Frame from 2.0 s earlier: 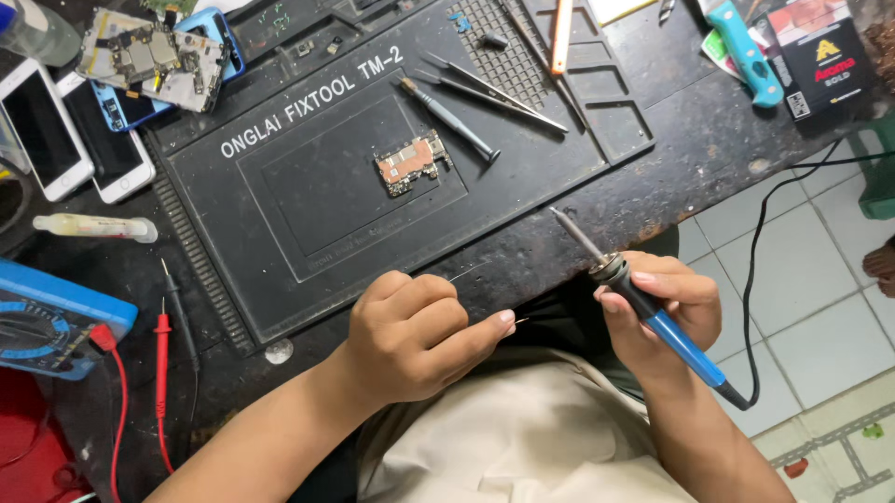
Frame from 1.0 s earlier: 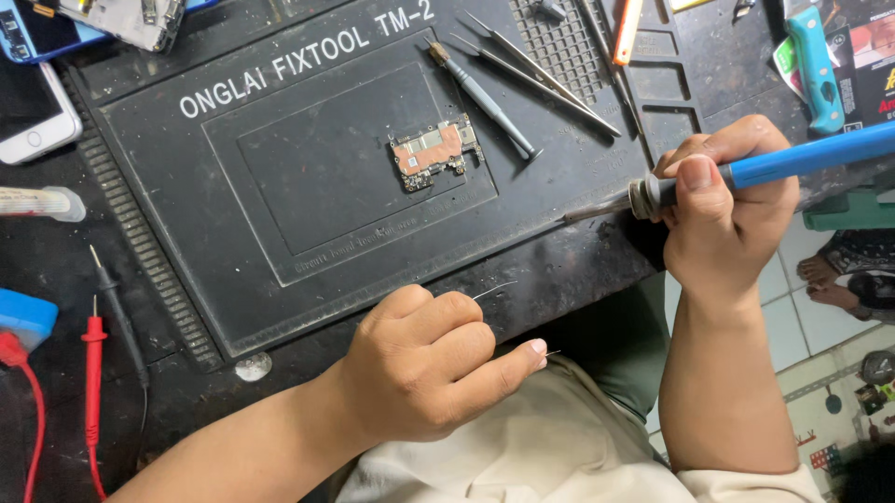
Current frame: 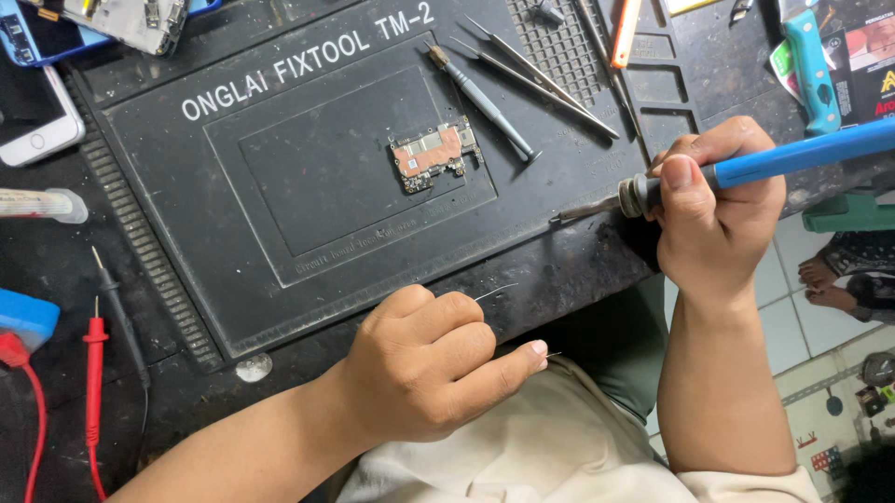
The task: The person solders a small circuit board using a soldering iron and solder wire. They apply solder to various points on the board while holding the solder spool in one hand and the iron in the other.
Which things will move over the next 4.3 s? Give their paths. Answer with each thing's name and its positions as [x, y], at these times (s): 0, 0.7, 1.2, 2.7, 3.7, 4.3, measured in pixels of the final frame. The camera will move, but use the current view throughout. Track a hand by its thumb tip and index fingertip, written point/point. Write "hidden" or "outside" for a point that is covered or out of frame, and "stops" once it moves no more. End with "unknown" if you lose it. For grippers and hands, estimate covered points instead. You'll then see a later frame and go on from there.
blue-handled soldering iron: [709, 176] [708, 176] [716, 175] [609, 347] stops
green spool of solder wire: [438, 314] [439, 314] [439, 313] [398, 346] stops
left hand: [533, 343]/[531, 352] [535, 343]/[529, 352] [535, 343]/[530, 353] [465, 360]/[493, 359] stops
right hand: [680, 158]/[687, 175] [678, 159]/[685, 176] [690, 156]/[700, 166] [575, 326]/[599, 324] stops

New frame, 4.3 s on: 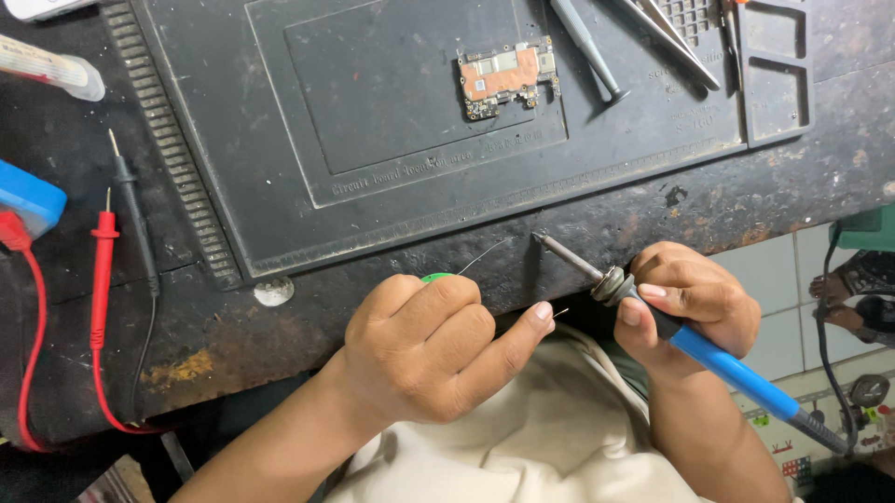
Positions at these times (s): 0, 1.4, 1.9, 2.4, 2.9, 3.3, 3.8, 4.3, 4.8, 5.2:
blue-handled soldering iron: [666, 326] [666, 326] [665, 327] [665, 328] [689, 324] [802, 252] [794, 264] [644, 341] [634, 345] [630, 351]
green spool of solder wire: [438, 286] [437, 288] [437, 287] [437, 287] [439, 281] [450, 280] [441, 288] [422, 300] stops
left hand: [522, 312]/[542, 316] [520, 310]/[542, 315] [520, 310]/[542, 315] [521, 309]/[543, 313] [530, 302]/[536, 305] [525, 307]/[539, 308] [514, 319]/[531, 313] [504, 319]/[511, 319] [492, 338]/[511, 329] [487, 348]/[513, 334]
right hand: [630, 299]/[658, 300] [630, 301]/[654, 298] [630, 301]/[656, 299] [630, 301]/[659, 300] [670, 299]/[677, 298] [849, 226]/[818, 258] [857, 232]/[801, 284] [611, 324]/[635, 314] [596, 323]/[617, 316] [592, 330]/[614, 318]

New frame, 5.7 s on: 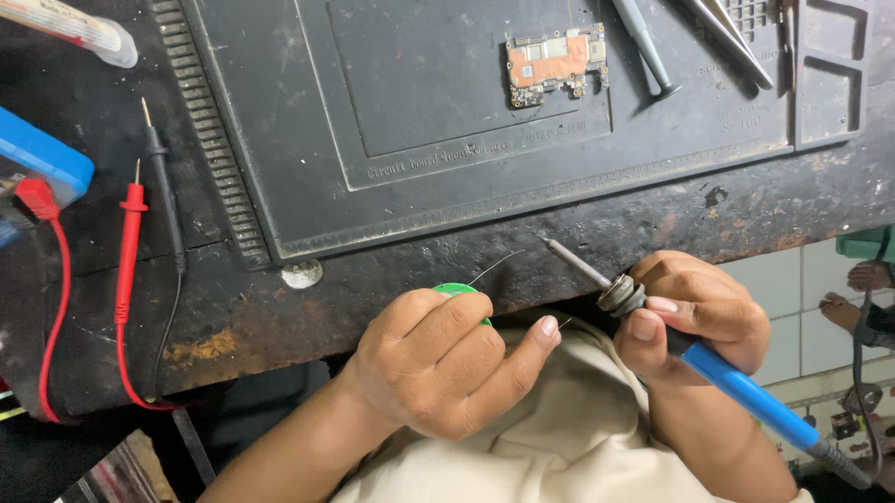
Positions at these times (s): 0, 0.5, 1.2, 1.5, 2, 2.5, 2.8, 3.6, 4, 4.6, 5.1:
blue-handled soldering iron: [678, 342] [715, 334] [709, 331] stops
right hand: [646, 316]/[662, 308] [688, 301]/[702, 303] [685, 300]/[698, 298] [679, 298]/[682, 300] [677, 300]/[684, 299] [676, 300]/[681, 298] [677, 298]/[685, 299] [678, 301]/[685, 299] [678, 298]/[685, 301] [680, 299]/[694, 300] [682, 298]/[692, 300]

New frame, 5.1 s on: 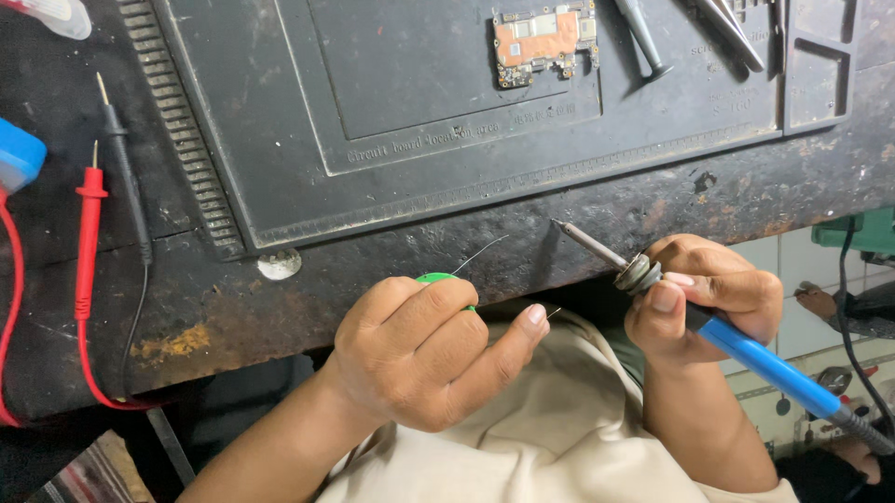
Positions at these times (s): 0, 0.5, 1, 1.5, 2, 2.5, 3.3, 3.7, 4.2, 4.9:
blue-handled soldering iron: [696, 320] [699, 321] [700, 322] [697, 320] [696, 319] [714, 315] [728, 219] [733, 223] [724, 224] [722, 222]
green spool of solder wire: [438, 286] [438, 287] [439, 288] [439, 288] [438, 287] [440, 279] [400, 278] [397, 267] stops
left hand: [513, 325]/[537, 321] [513, 322]/[537, 318] [516, 320]/[538, 320] [510, 317]/[537, 318] [510, 318]/[537, 318] [523, 307]/[532, 308] [486, 301]/[491, 313] [491, 297]/[489, 297] [493, 291]/[491, 291] [494, 294]/[490, 290]
right hand: [672, 286]/[681, 287] [673, 289]/[695, 289] [677, 290]/[693, 289] [672, 287]/[692, 288] [669, 287]/[687, 286] [686, 281]/[717, 287] [709, 190]/[721, 202] [724, 191]/[724, 199] [719, 194]/[715, 199] [718, 191]/[715, 199]

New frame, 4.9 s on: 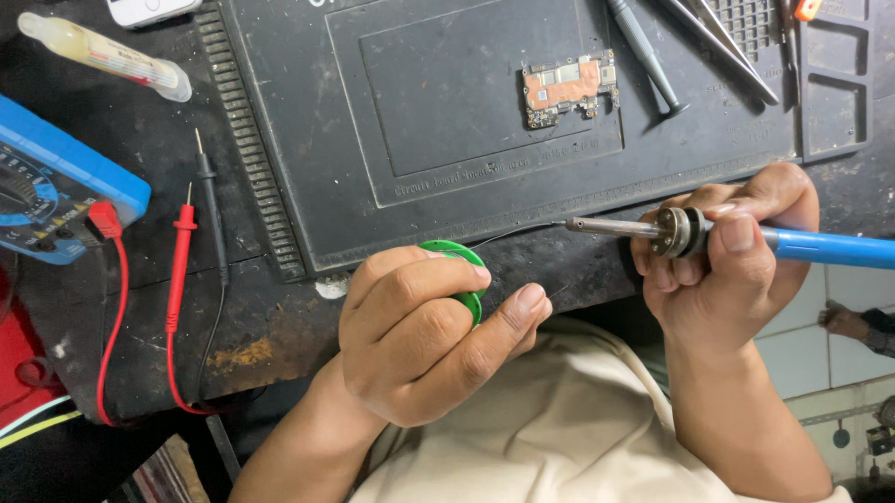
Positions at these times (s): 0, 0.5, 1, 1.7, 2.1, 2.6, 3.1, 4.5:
blue-handled soldering iron: [744, 240] [742, 240] [753, 245] [690, 343] [670, 342] [667, 342] stops
green spool of solder wire: [450, 275] [451, 276] [450, 279] [467, 278] [469, 277] [468, 276] [469, 276] [419, 272]
left hand: [536, 304]/[533, 300] [534, 302]/[533, 301] [533, 307]/[532, 307] [541, 315]/[543, 307] [541, 310]/[539, 307] [538, 310]/[540, 308] [540, 313]/[540, 308] [475, 291]/[478, 276]
right hand: [738, 212]/[738, 219] [736, 212]/[739, 219] [746, 221]/[747, 222] [650, 323]/[676, 310] [627, 324]/[652, 308] [628, 322]/[651, 308] [622, 325]/[647, 309] [617, 321]/[645, 306]

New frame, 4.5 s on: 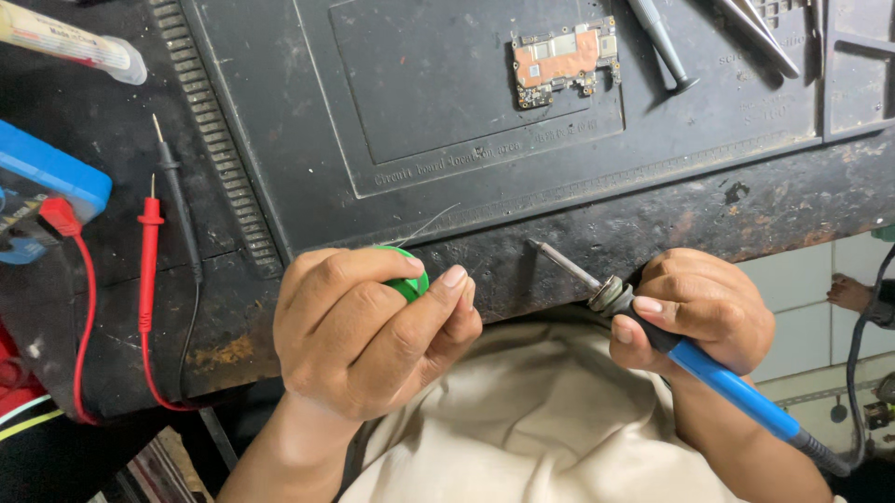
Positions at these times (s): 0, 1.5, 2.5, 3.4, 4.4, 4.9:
blue-handled soldering iron: [663, 340] [665, 337] [664, 337] [769, 286] [775, 273] [762, 264]
green spool of solder wire: [399, 275] [363, 247] [375, 259] [471, 111] [434, 52] [414, 60]
left hand: [461, 294]/[463, 279] [419, 248]/[416, 234] [428, 259]/[429, 250] [518, 133]/[527, 133] [490, 86]/[493, 76] [539, 87]/[538, 106]
right hand: [617, 316]/[647, 301] [622, 315]/[649, 305] [623, 315]/[648, 302] [722, 266]/[776, 256] [743, 250]/[795, 241] [711, 241]/[788, 232]

